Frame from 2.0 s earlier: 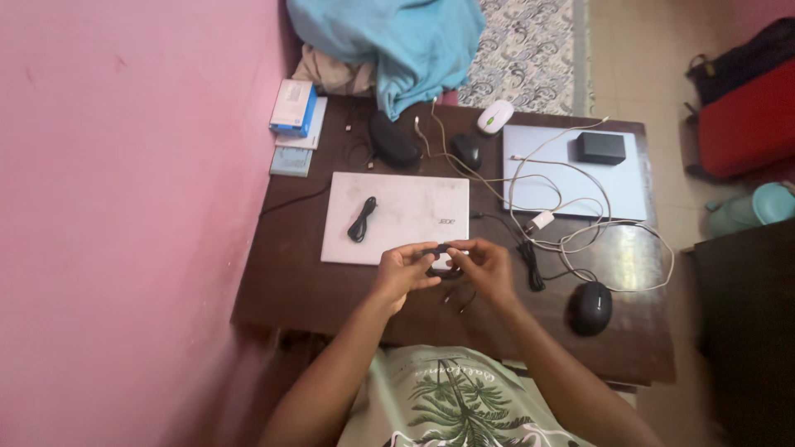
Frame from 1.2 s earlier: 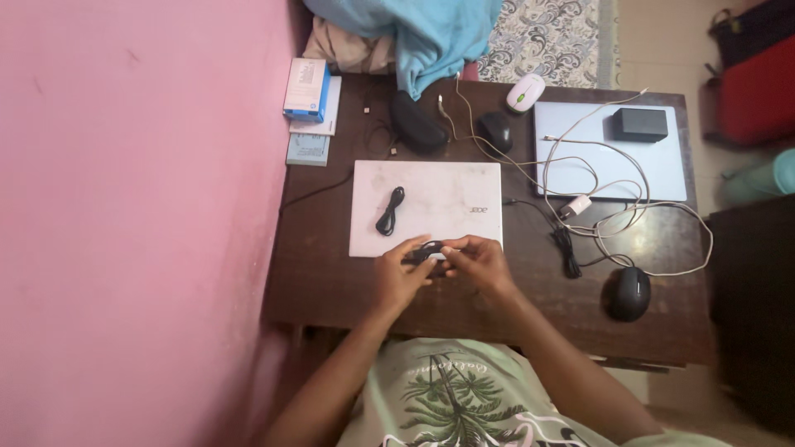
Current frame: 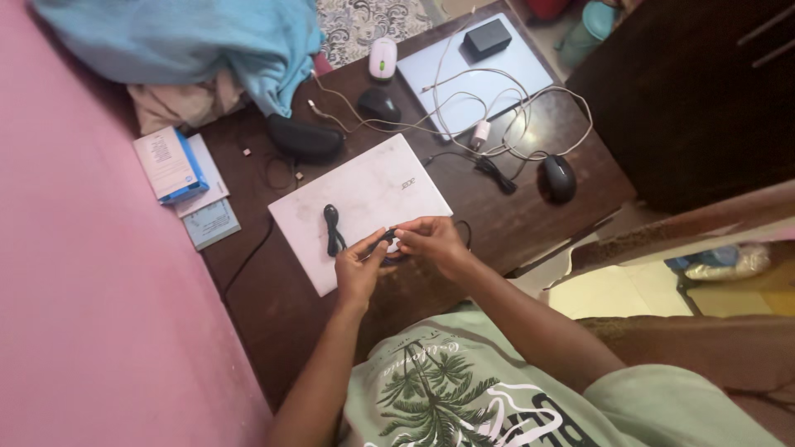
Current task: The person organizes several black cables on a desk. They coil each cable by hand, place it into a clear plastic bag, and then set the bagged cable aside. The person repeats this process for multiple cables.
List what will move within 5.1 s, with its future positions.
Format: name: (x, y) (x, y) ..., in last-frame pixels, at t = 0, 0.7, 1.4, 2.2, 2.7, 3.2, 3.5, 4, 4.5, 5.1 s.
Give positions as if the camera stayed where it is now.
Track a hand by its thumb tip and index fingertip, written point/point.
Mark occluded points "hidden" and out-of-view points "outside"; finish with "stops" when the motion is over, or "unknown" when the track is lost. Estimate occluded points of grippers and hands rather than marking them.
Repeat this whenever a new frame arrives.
black cable in a round coil: (393, 247) (347, 255) (310, 280) (410, 240) (465, 255) (515, 241) (513, 250) (517, 252) (516, 257) (502, 251)
short black audio cable: (465, 232) (455, 248) (341, 189) stops
dark wooden desk drawer: (553, 251) (553, 251) (553, 251) (553, 251) (558, 255) (581, 254) (588, 286) (633, 291) stops
clear plastic bag: hidden hidden hidden hidden hidden hidden (587, 277) (575, 283) (565, 283) (603, 258)
left hand: (386, 244)/(385, 228) (338, 256)/(333, 245) (301, 285)/(291, 274) (402, 240)/(399, 228) (466, 254)/(463, 240) (512, 235)/(509, 223) (509, 241)/(508, 230) (513, 244)/(513, 233) (510, 247)/(510, 238) (497, 245)/(495, 232)
right hand: (401, 234)/(398, 231) (450, 235)/(450, 233) (385, 191)/(386, 186) (541, 263)/(528, 264) (514, 293)/(516, 270) (546, 303)/(541, 286) (577, 360)/(577, 351) (573, 310)/(580, 288) (545, 305)/(586, 264) (632, 254)/(608, 242)

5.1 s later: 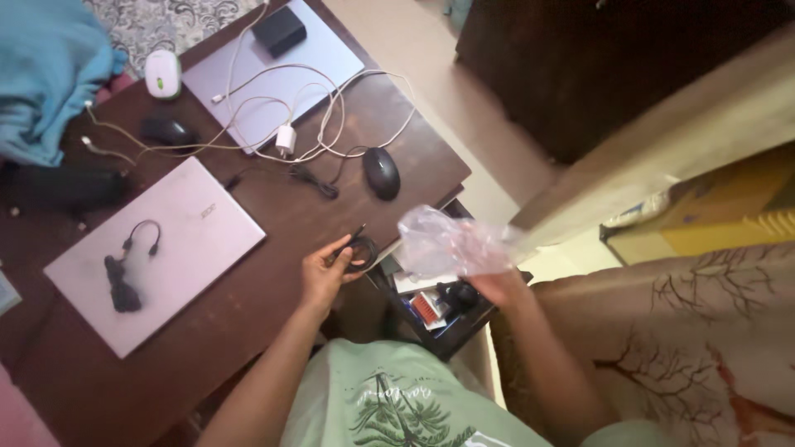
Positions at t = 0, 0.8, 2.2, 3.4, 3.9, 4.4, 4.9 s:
black cable in a round coil: (358, 255) (231, 292) (175, 307) (191, 313) (233, 315) (214, 276) (188, 261)
clear plastic bag: (453, 245) (300, 227) (293, 272) (222, 301) (205, 323) (214, 252) (192, 248)
left hand: (349, 250)/(350, 235) (216, 301)/(216, 285) (158, 316)/(156, 302) (179, 324)/(195, 306) (224, 314)/(230, 302) (200, 293)/(203, 274) (172, 280)/(182, 266)
right hand: (479, 236)/(459, 226) (308, 196)/(309, 194) (246, 272)/(226, 257) (198, 299)/(194, 293) (163, 330)/(150, 333) (191, 334)/(219, 311) (213, 328)/(203, 322)

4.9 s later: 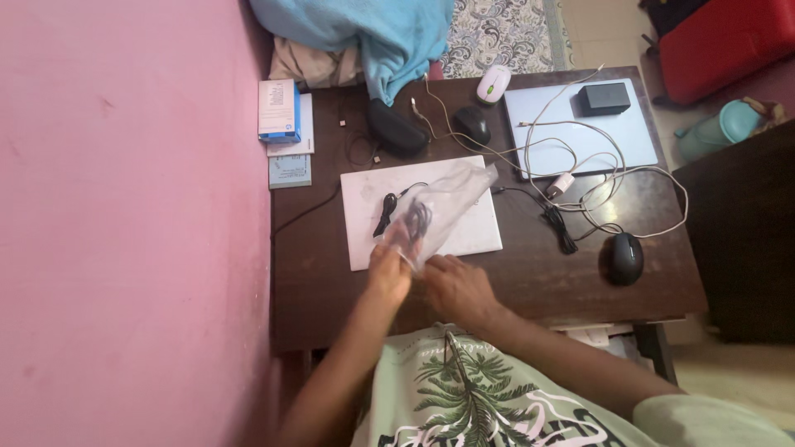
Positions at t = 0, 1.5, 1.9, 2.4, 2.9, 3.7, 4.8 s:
black cable in a round coil: (417, 220) (451, 243) (419, 200) (432, 209) (427, 222) (443, 236) (490, 240)
clear plastic bag: (435, 214) (450, 227) (400, 231) (412, 235) (409, 244) (419, 259) (454, 234)
left hand: (401, 227)/(406, 220) (420, 244)/(431, 226) (401, 209)/(398, 194) (416, 222)/(419, 201) (426, 238)/(426, 217) (435, 264)/(441, 252) (391, 218)/(387, 202)
right hand: (431, 288)/(426, 277) (399, 271)/(400, 271) (410, 294)/(426, 291) (415, 279)/(418, 294) (423, 280)/(430, 300) (439, 247)/(441, 210) (504, 226)/(521, 211)

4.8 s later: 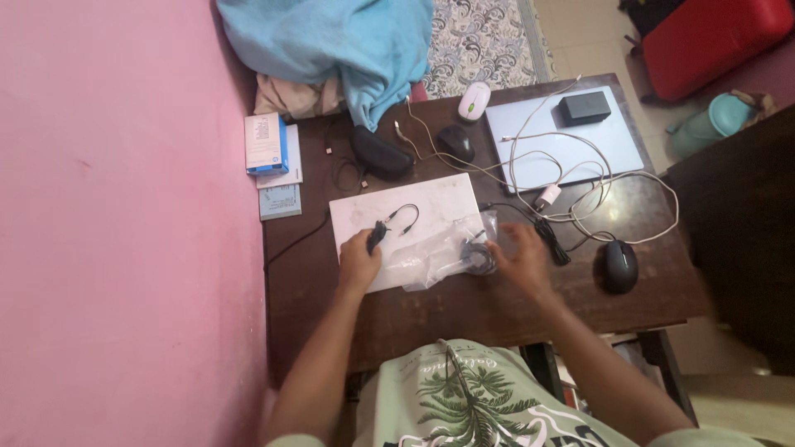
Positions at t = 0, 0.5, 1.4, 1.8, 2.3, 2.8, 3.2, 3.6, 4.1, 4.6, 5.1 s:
black cable in a round coil: (477, 257) (477, 257) (473, 250) (452, 234) (441, 234) (436, 234) (434, 230) (439, 235) (434, 225) (422, 233) (426, 244)
black cable in a long bundle: (375, 236) (391, 265) hidden hidden (424, 234) (413, 237) (412, 235) (414, 241) (415, 231) (402, 240) hidden
short black audio cable: (405, 214) (405, 214) (405, 214) (405, 214) (405, 214) (405, 214) (405, 211) (387, 214) (387, 263) (385, 267) hidden
clear plastic bag: (441, 255) (451, 259) (444, 252) (430, 245) (422, 245) (411, 246) (412, 249) (418, 246) (417, 246) (407, 253) (408, 259)
left hand: (377, 245)/(372, 229) (399, 270)/(398, 259) (439, 249)/(444, 229) (447, 229)/(437, 208) (422, 284)/(427, 274) (366, 223)/(365, 221) (400, 232)/(403, 212) (385, 229)/(388, 222) (383, 281)/(380, 263) (374, 282)/(380, 271) (389, 275)/(400, 258)
right hand: (489, 244)/(505, 228) (408, 273)/(415, 247) (423, 270)/(427, 260) (423, 283)/(421, 278) (420, 270)/(422, 263) (426, 253)/(430, 254) (429, 257)/(432, 256) (431, 258)/(436, 260) (406, 252)/(407, 254) (406, 252)/(401, 257) (400, 278)/(394, 261)

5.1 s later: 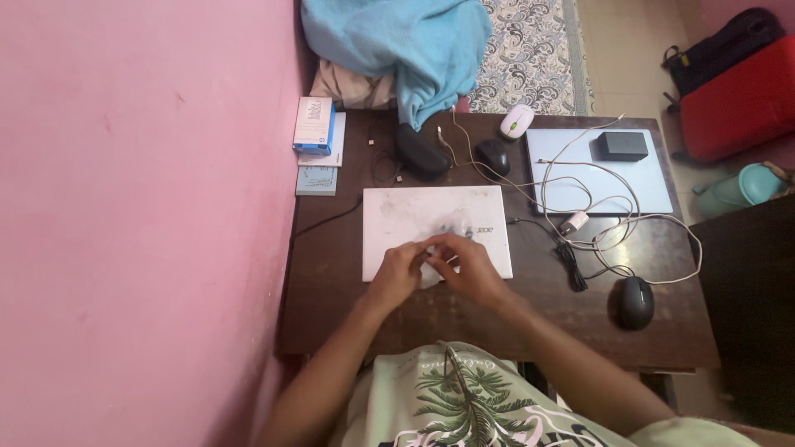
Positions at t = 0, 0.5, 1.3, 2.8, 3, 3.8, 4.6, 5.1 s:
black cable in a round coil: (460, 233) hidden hidden (447, 215) (444, 221) (443, 222) (434, 206) (434, 206)
black cable in a long bundle: hidden hidden hidden (431, 211) (430, 218) (429, 214) (410, 200) (410, 200)
clear plastic bag: (441, 245) (435, 283) (438, 272) (426, 225) (417, 230) (409, 231) (406, 218) (409, 238)
left hand: (419, 257)/(433, 243) (422, 278)/(427, 272) (440, 268)/(452, 256) (431, 250)/(434, 218) (427, 252)/(423, 211) (417, 230)/(415, 201) (367, 216)/(365, 190) (369, 293)/(388, 251)
right hand: (430, 261)/(427, 243) (435, 253)/(433, 246) (437, 255)/(433, 238) (433, 257)/(431, 244) (458, 240)/(449, 210) (459, 236)/(452, 211) (412, 261)/(409, 227) (426, 284)/(425, 247)

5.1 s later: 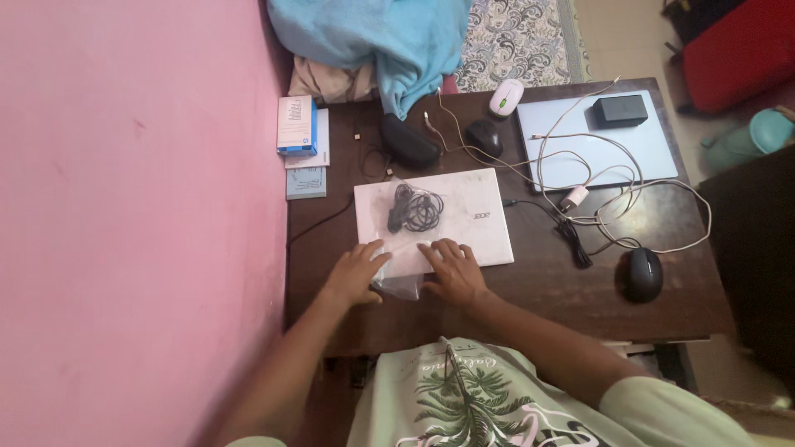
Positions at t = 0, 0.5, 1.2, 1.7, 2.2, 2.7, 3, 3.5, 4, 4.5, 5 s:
black cable in a round coil: (425, 210) (441, 234) (464, 250) (475, 239) (467, 240) (452, 224) (441, 236) (401, 216) (395, 205) stops
black cable in a long bundle: (399, 209) (417, 237) (429, 257) (445, 244) (437, 244) (419, 229) (409, 243) (370, 221) (365, 211) stops
clear plastic bag: (407, 241) (424, 224) (437, 213) (451, 219) (465, 231) (444, 222) (440, 225) (411, 246) (402, 234) (403, 235) (400, 244)
black oval case: (409, 143) (409, 143) (409, 143) (409, 143) (409, 143) (409, 143) (409, 143) (402, 142) (490, 178) (499, 179) (507, 179)
short looped black USB cable: (375, 164) (375, 164) (375, 164) (375, 164) (375, 164) (375, 164) (375, 164) (375, 164) (375, 164) (375, 164) (393, 168)
left hand: (374, 300)/(388, 256) (381, 234)/(391, 209) (420, 228)/(427, 230) (406, 234)/(414, 228) (434, 240)/(436, 227) (415, 229)/(422, 221) (394, 233)/(405, 219) (370, 258)/(383, 234) (370, 248)/(382, 231) (376, 258)/(383, 242) (361, 260)/(373, 238)
right hand: (429, 286)/(424, 249) (463, 217)/(466, 215) (468, 228)/(459, 235) (481, 223)/(480, 223) (477, 227)/(469, 212) (477, 212)/(470, 211) (474, 217)/(467, 209) (411, 176)/(420, 125) (492, 208)/(511, 167) (450, 178)/(448, 144) (399, 164)/(400, 162)

